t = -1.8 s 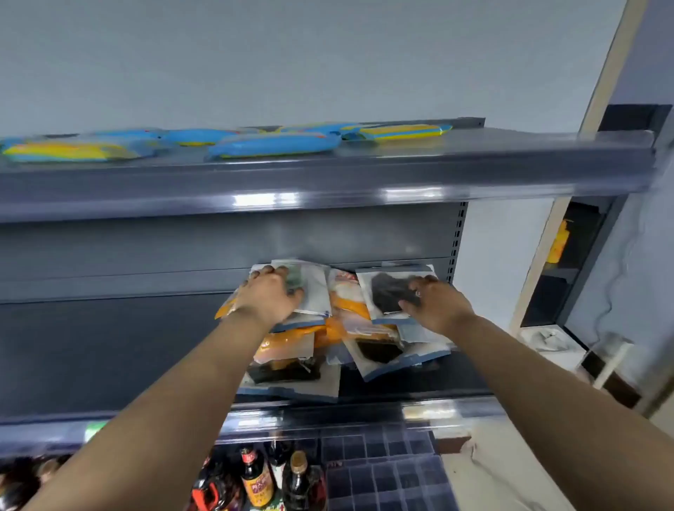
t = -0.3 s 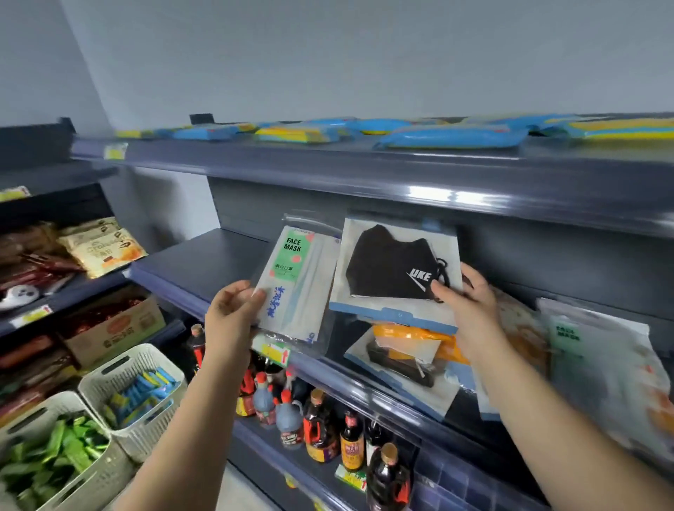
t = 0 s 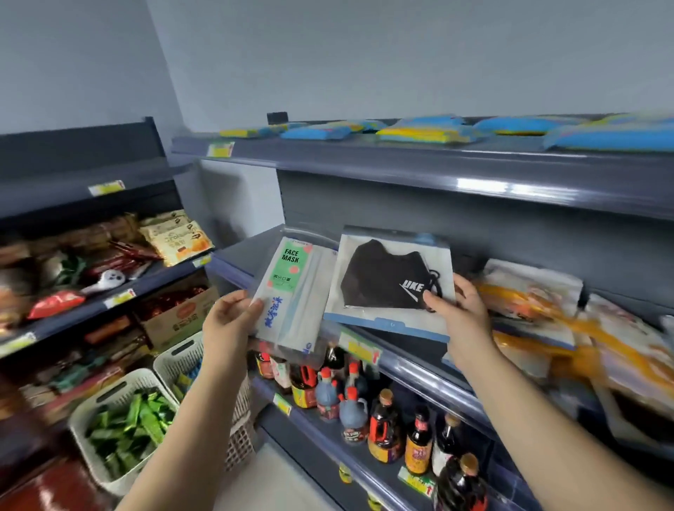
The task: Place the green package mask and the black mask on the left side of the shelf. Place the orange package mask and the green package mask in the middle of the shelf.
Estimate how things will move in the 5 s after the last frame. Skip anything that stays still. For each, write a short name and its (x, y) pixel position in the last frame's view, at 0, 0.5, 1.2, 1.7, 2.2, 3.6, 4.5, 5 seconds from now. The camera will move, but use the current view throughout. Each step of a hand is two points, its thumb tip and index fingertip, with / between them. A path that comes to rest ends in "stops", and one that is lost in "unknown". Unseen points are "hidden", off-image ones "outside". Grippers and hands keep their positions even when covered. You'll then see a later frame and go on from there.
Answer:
green-label face mask pack with blue lettering: (295, 293) (196, 292) (232, 258) (252, 244) (261, 242) stops
black mask pack: (390, 284) (291, 286) (308, 264) (324, 269) (318, 270) (331, 259) stops
left hand: (260, 300)/(250, 297) (158, 298)/(147, 294) (209, 257)/(204, 256) (236, 237)/(233, 240) (261, 260)/(268, 251) (312, 253)/(323, 241) (445, 313)/(460, 288) (506, 286)/(508, 270)
right hand: (421, 296)/(442, 272) (305, 298)/(327, 280) (310, 264)/(331, 258) (316, 266)/(340, 262) (279, 265)/(299, 259) (333, 264)/(351, 254) (484, 352)/(521, 329) (599, 344)/(630, 330)

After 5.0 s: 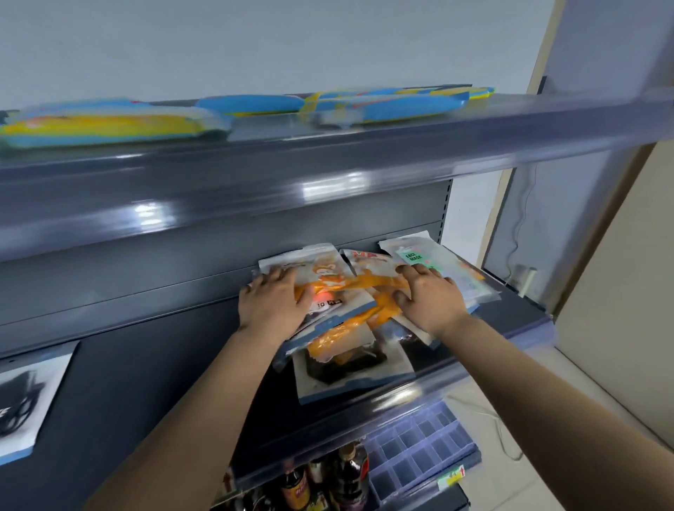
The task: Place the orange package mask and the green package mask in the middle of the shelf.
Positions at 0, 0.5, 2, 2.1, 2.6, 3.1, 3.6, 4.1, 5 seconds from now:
orange cartoon mask pack: (314, 274) (307, 275) (29, 479) outside outside outside outside outside outside
green-label face mask pack: (439, 266) (423, 264) (238, 347) (190, 378) outside outside outside outside outside
left hand: (311, 282)/(296, 265) (317, 273)/(278, 277) outside outside unknown
right hand: (395, 288)/(397, 265) (437, 273)/(435, 257) (267, 331)/(270, 289) (216, 364)/(222, 319) outside outside outside outside outside

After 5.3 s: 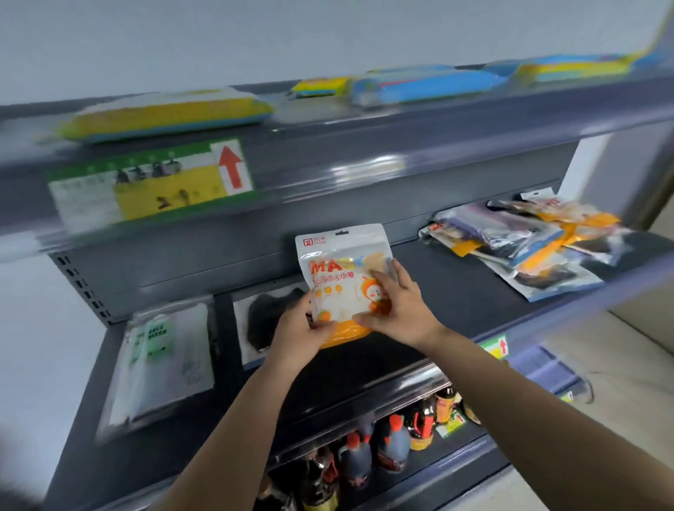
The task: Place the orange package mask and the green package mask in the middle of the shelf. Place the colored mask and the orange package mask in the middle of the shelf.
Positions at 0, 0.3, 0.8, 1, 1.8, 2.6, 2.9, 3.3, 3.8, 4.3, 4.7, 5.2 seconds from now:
orange cartoon mask pack: (348, 282) (368, 290) (362, 280) (363, 274) (341, 289) stops
purple, white and pink mask pack: (487, 228) (487, 228) (487, 228) (487, 228) (480, 226) (504, 206) (521, 189) (542, 188) (553, 187) (523, 197) (449, 254) (363, 314)
orange cartoon mask pack: (577, 214) (577, 214) (577, 214) (577, 214) (577, 214) (584, 200) (577, 208) (590, 204) (631, 172) (605, 167) (511, 206) (436, 255)
left hand: (336, 322)/(323, 287) (377, 313)/(362, 286) (378, 300)/(378, 279) (394, 288)/(383, 278) (489, 227)/(458, 228) (499, 220)/(510, 220) (532, 201)/(513, 194) (552, 201)/(537, 190) (561, 202)/(546, 188) (531, 215)/(514, 202) (453, 274)/(429, 264) (364, 340)/(331, 330)
right hand: (356, 319)/(369, 265) (393, 313)/(384, 289) (398, 297)/(390, 276) (397, 290)/(391, 275) (546, 212)/(539, 202) (580, 206)/(572, 204) (591, 211)/(592, 208) (598, 211)/(595, 209) (640, 185)/(644, 177) (611, 179)/(622, 166) (526, 218)/(516, 208) (446, 265)/(447, 257)

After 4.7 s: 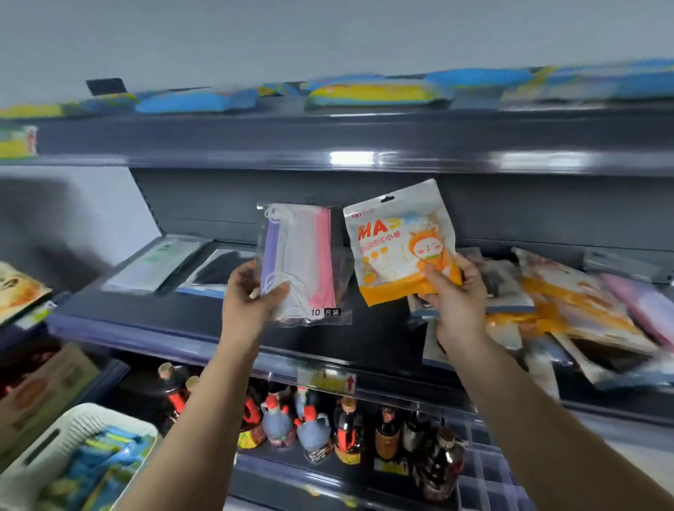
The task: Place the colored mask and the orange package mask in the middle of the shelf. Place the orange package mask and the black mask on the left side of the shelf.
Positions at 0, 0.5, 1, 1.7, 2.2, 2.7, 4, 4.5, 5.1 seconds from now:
purple, white and pink mask pack: (300, 263) (214, 282) (215, 270) (261, 256) (327, 257) (341, 311) (367, 298) stops
orange cartoon mask pack: (402, 242) (325, 265) (310, 267) (320, 268) (307, 270) stops
orange cartoon mask pack: (433, 263) (433, 263) (433, 263) (433, 263) (433, 263) (433, 263) (433, 263) (433, 263) (456, 252)
black mask pack: hidden (455, 287) (455, 287) (455, 287) (455, 287) (455, 287) (455, 287) (455, 287) (486, 279)
left hand: (285, 280)/(262, 262) (198, 298)/(179, 280) (201, 285)/(182, 269) (248, 271)/(233, 256) (311, 276)/(299, 254) (325, 339)/(323, 294) (350, 328)/(355, 321) (433, 271)/(408, 264) (437, 249)/(406, 250)
right hand: (427, 263)/(444, 251) (329, 280)/(353, 276) (308, 275)/(329, 275) (307, 281)/(329, 276) (329, 279)/(351, 245) (338, 333)/(359, 304) (379, 319)/(373, 305) (502, 287)/(509, 267) (552, 282)/(556, 273)

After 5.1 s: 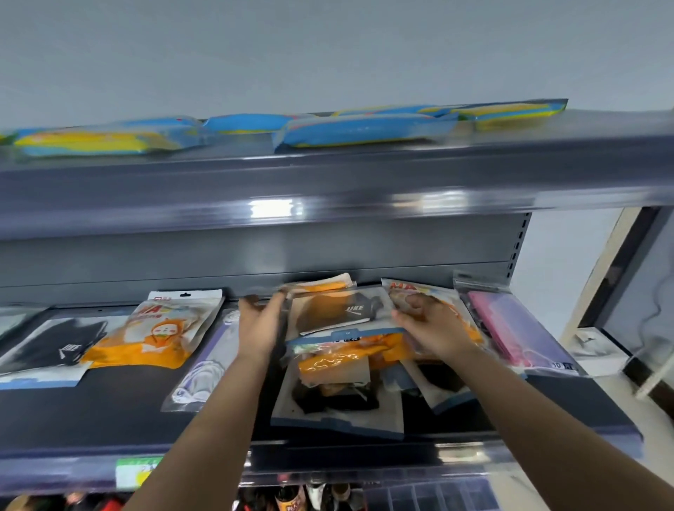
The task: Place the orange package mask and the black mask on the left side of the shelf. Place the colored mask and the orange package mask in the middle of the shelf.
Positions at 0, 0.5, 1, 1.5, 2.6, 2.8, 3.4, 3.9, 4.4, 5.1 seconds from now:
orange cartoon mask pack: (319, 287) (315, 297) (280, 287) (134, 304) (109, 388) stops
black mask pack: (339, 314) (335, 321) (352, 278) (282, 267) (90, 310) (69, 312) (74, 343) (73, 340) (80, 332) (80, 332)
left hand: (285, 290)/(261, 293) (291, 302)/(274, 300) (252, 322)/(240, 297) (96, 344)/(84, 314) (3, 359)/outside outside outside (1, 345)/(23, 326) (156, 346)/(173, 319) (305, 360)/(298, 344)
right hand: (391, 310)/(400, 298) (361, 311)/(373, 309) (375, 287)/(383, 275) (306, 284)/(317, 278) (92, 320)/(113, 300) (50, 339)/(105, 289) (14, 372)/(42, 346) (27, 341)/(50, 319) (185, 361)/(214, 326) (375, 394)/(397, 355)

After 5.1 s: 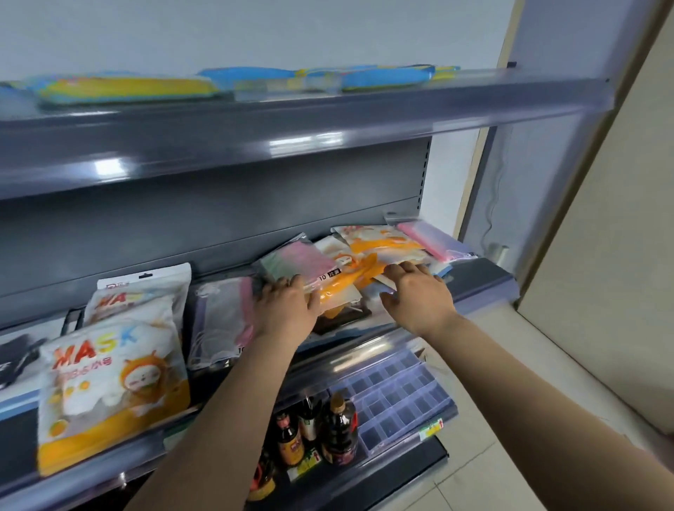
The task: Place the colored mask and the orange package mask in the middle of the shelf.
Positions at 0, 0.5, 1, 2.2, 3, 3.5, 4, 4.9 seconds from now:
green and pink mask pack: (298, 264) (298, 264) (297, 262) (185, 345) outside (1, 353) (196, 293) (229, 318)
orange cartoon mask pack: (379, 243) (369, 243) (375, 247) (295, 228) (132, 305) (119, 303) (90, 312) (90, 312)
left hand: (317, 288)/(299, 283) (310, 268)/(285, 262) (306, 268)/(280, 269) (190, 363)/(151, 364) outside outside (175, 316)/(152, 286) (217, 350)/(206, 336)
right hand: (382, 291)/(385, 263) (386, 238)/(390, 228) (379, 238)/(393, 222) (309, 228)/(302, 197) (158, 303)/(174, 276) (140, 285)/(156, 265) (210, 298)/(214, 272) (225, 370)/(225, 326)

